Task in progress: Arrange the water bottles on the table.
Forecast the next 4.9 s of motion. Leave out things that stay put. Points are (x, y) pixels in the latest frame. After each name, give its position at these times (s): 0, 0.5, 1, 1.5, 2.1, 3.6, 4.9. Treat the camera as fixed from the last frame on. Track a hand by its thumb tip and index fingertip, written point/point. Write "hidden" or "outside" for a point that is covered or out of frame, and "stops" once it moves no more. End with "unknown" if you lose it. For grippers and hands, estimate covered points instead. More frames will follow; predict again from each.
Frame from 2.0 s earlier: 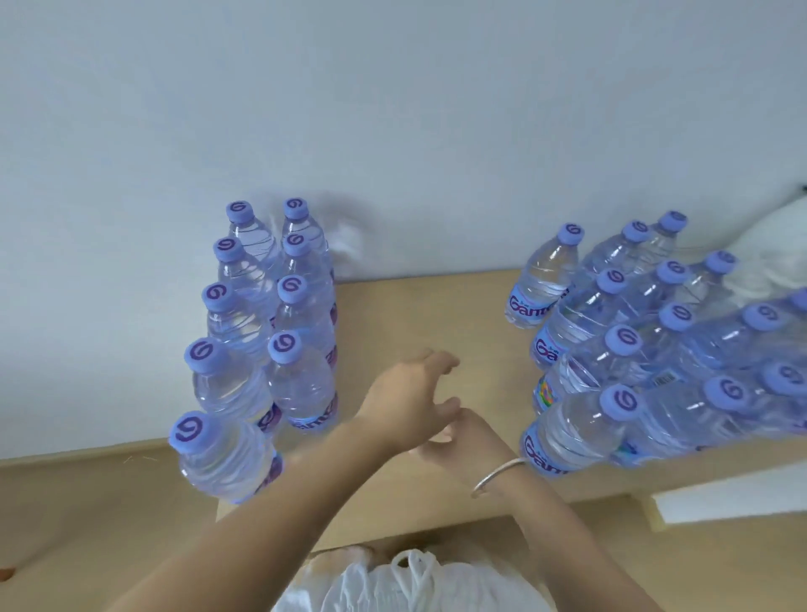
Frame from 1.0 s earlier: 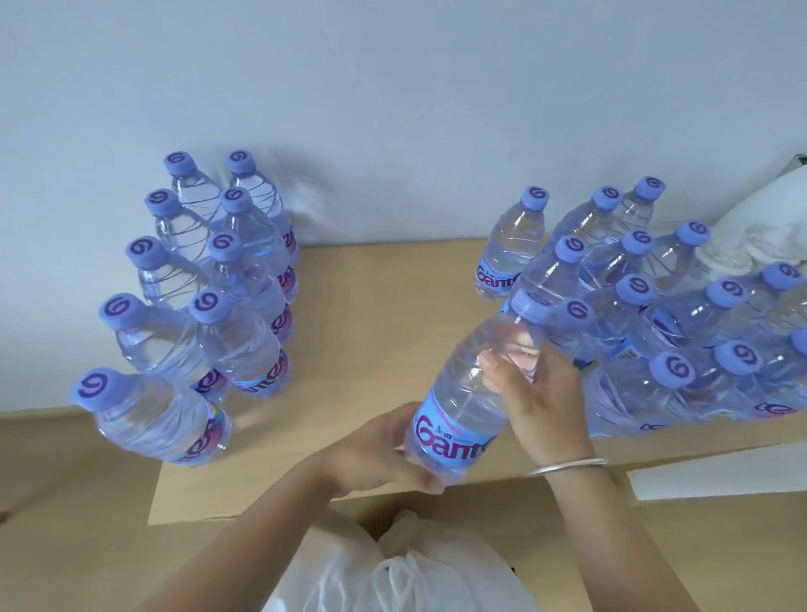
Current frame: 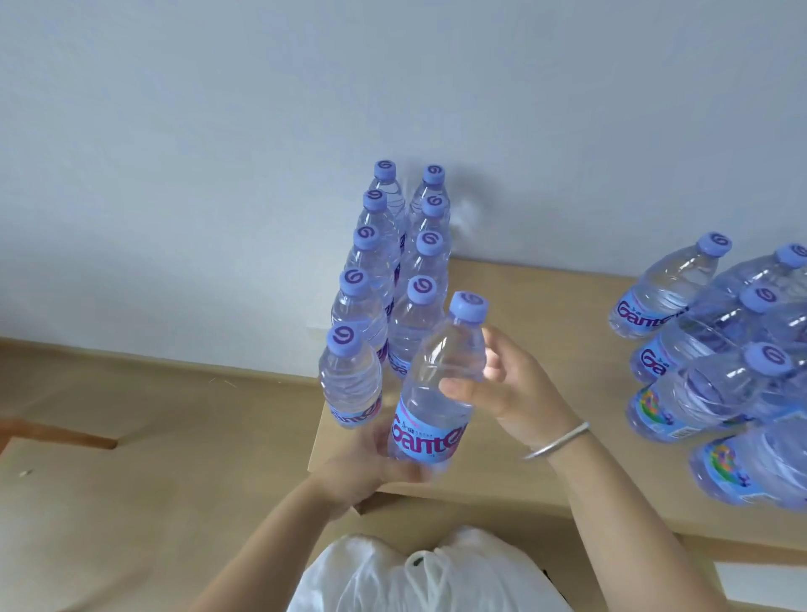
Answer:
clear water bottle with blue cap: (439, 385) (415, 396) (409, 385) stops
clear water bottle with blue cap: (706, 395) (706, 395) (706, 395) (706, 395) (706, 395) (611, 296) (472, 230)
left hand: (432, 480)/(434, 436) (407, 466)/(391, 412) (421, 472)/(403, 430) (416, 456)/(406, 426) (571, 432)/(576, 418) (610, 401)/(598, 356) (490, 287)/(462, 272)
right hand: (439, 384)/(442, 341) (408, 414)/(413, 356) (402, 401)/(412, 349) (402, 406)/(423, 345) (704, 409)/(755, 405) (624, 266)/(611, 237) (459, 232)/(471, 207)

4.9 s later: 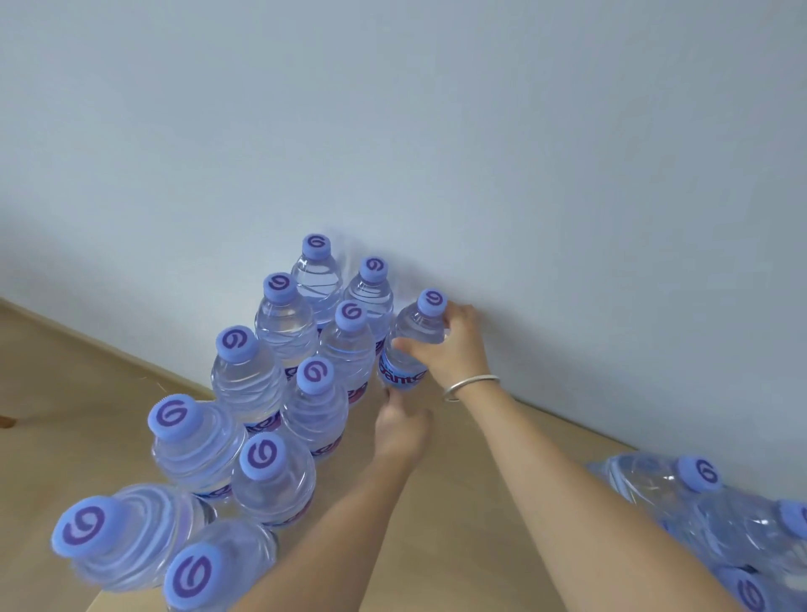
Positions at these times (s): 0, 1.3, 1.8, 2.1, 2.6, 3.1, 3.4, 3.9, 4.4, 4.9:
clear water bottle with blue cap: hidden (621, 475) (557, 485) (529, 498) (500, 529) (445, 464) (418, 421) (400, 402) (399, 380) (399, 377)
left hand: (420, 411)/(399, 377) (478, 551)/(478, 488) (509, 596)/(475, 464) outside/(485, 581) outside outside/(394, 489) (422, 534)/(383, 467) (396, 487)/(385, 444) (403, 456)/(383, 413) (404, 467)/(389, 422)
right hand: (393, 342)/(418, 312) (644, 459)/(715, 465) (603, 456)/(660, 483) (612, 513)/(620, 438) (539, 535)/(545, 465) (433, 486)/(470, 418) (397, 440)/(437, 387) (387, 413)/(417, 369) (386, 389)/(406, 348) (399, 401)/(440, 360)

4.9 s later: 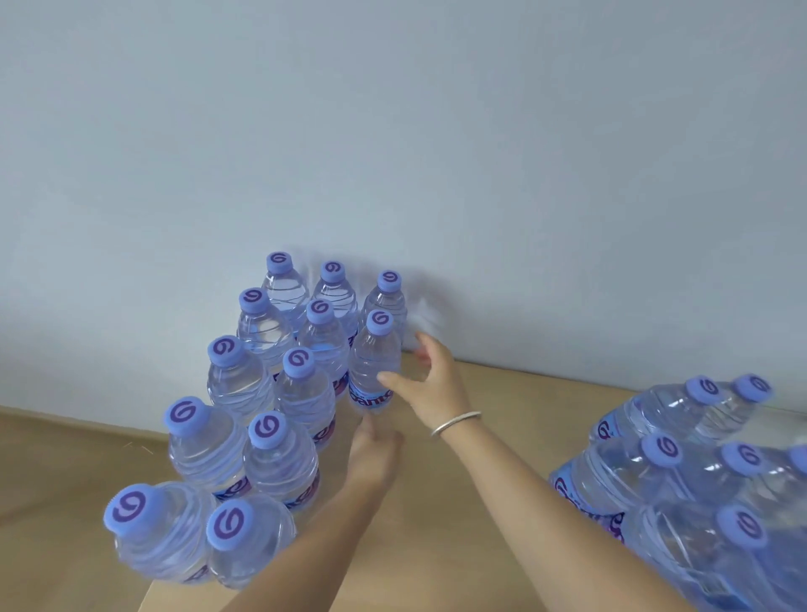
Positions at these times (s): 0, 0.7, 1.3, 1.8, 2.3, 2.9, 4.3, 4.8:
clear water bottle with blue cap: (612, 477) (602, 479) (490, 445) (465, 443) (396, 425) (363, 414) (364, 400) (364, 400)
left hand: (394, 437)/(375, 405) (480, 546)/(472, 500) (473, 524)/(447, 449) (452, 543)/(451, 505) (406, 502)/(388, 448) (375, 493)/(372, 446) outside outside/(565, 563)
right hand: (377, 375)/(405, 336) (626, 449)/(672, 445) (533, 394)/(583, 423) (455, 407)/(477, 371) (368, 424)/(392, 387) (334, 423)/(353, 372) outside (638, 611)/outside

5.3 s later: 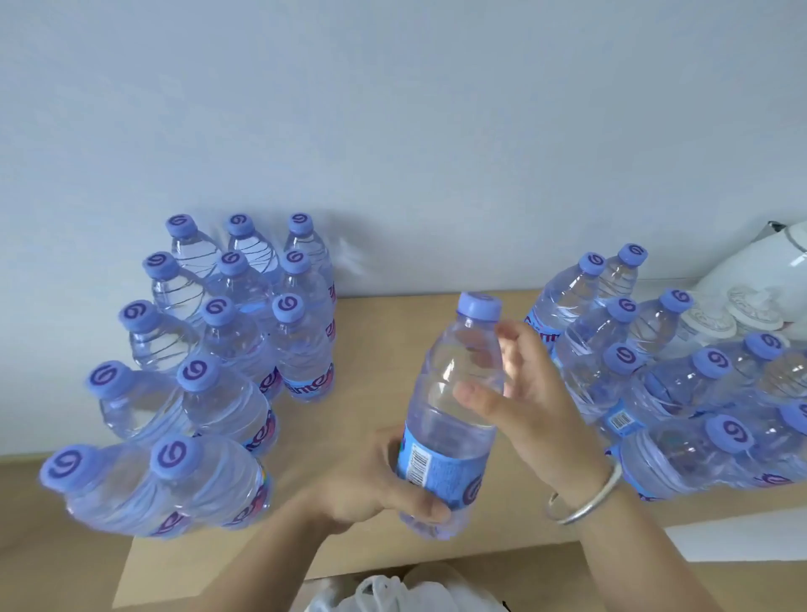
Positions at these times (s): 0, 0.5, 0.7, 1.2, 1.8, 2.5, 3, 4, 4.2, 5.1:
clear water bottle with blue cap: (451, 416) (355, 409) (332, 427) (309, 403) (288, 404) (293, 398) stops
clear water bottle with blue cap: (595, 381) (595, 381) (595, 381) (595, 381) (595, 381) (595, 381) (578, 391) (419, 395) (389, 415) (293, 468)
left hand: (448, 521)/(453, 489) (367, 523)/(378, 482) (336, 548)/(362, 511) (327, 497)/(323, 450) (331, 499)/(317, 438) (354, 490)/(340, 449) (444, 489)/(443, 453) (388, 474)/(383, 427) (372, 503)/(365, 444) (329, 525)/(300, 494)
right hand: (455, 386)/(463, 335) (318, 387)/(340, 348) (303, 390)/(300, 350) (271, 408)/(269, 361) (267, 423)/(272, 364) (321, 382)/(344, 331) (577, 378)/(624, 357) (424, 360)/(422, 334) (379, 385)/(385, 354) (272, 504)/(278, 440)

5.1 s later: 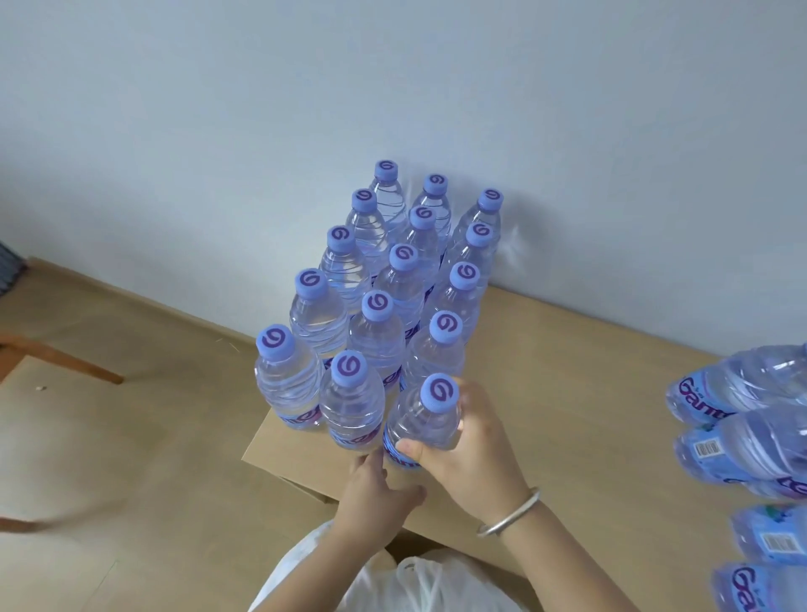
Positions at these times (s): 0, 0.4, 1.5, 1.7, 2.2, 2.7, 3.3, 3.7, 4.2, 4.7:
clear water bottle with blue cap: (750, 445) (750, 445) (760, 438) (745, 437) (659, 380) (629, 370) (591, 358) (529, 305) (521, 268) (515, 261)
left hand: (422, 485)/(402, 445) (425, 482)/(416, 458) (594, 484)/(581, 455) (589, 473)/(569, 411) (633, 476)/(609, 407) (642, 468)/(637, 438) (594, 433)/(576, 409) (523, 394)/(515, 351) (522, 350)/(492, 323) (520, 346)/(483, 319)
right hand: (399, 444)/(427, 392) (391, 445)/(416, 378) (759, 405)/outside (745, 404)/(801, 423) (741, 324)/(730, 313) (663, 325)/(649, 315) (613, 324)/(600, 303) (527, 309)/(535, 277) (521, 278)/(525, 243) (512, 271)/(520, 233)

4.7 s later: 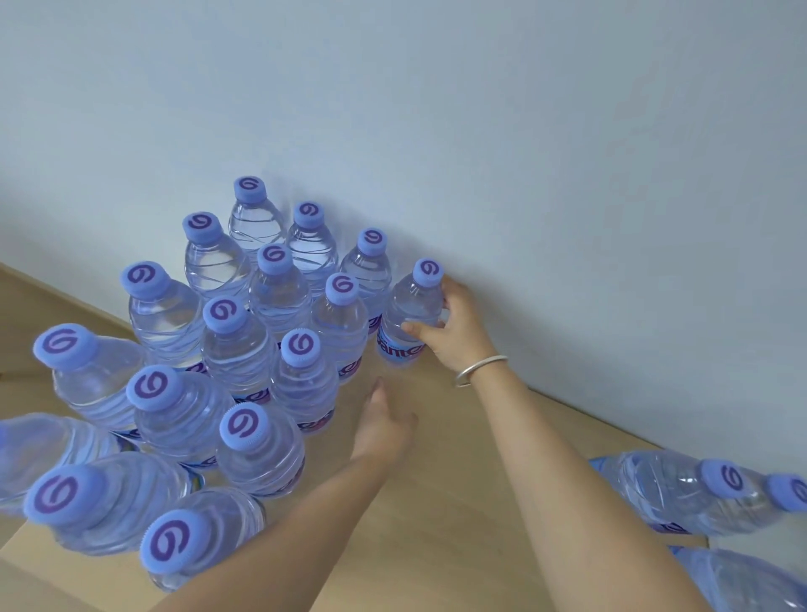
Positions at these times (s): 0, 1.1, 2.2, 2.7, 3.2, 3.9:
clear water bottle with blue cap: (666, 490) (666, 490) (575, 500) (514, 555) (442, 510) (381, 385)
left hand: (407, 412)/(376, 372) (437, 462)/(415, 409) (483, 566)/(459, 436) outside outside/(434, 569) (375, 492)/(373, 420)
right hand: (402, 326)/(419, 280) (543, 392)/(591, 364) (597, 463)/(623, 477) (560, 466)/(544, 446) (459, 446)/(472, 400) (369, 394)/(397, 348)

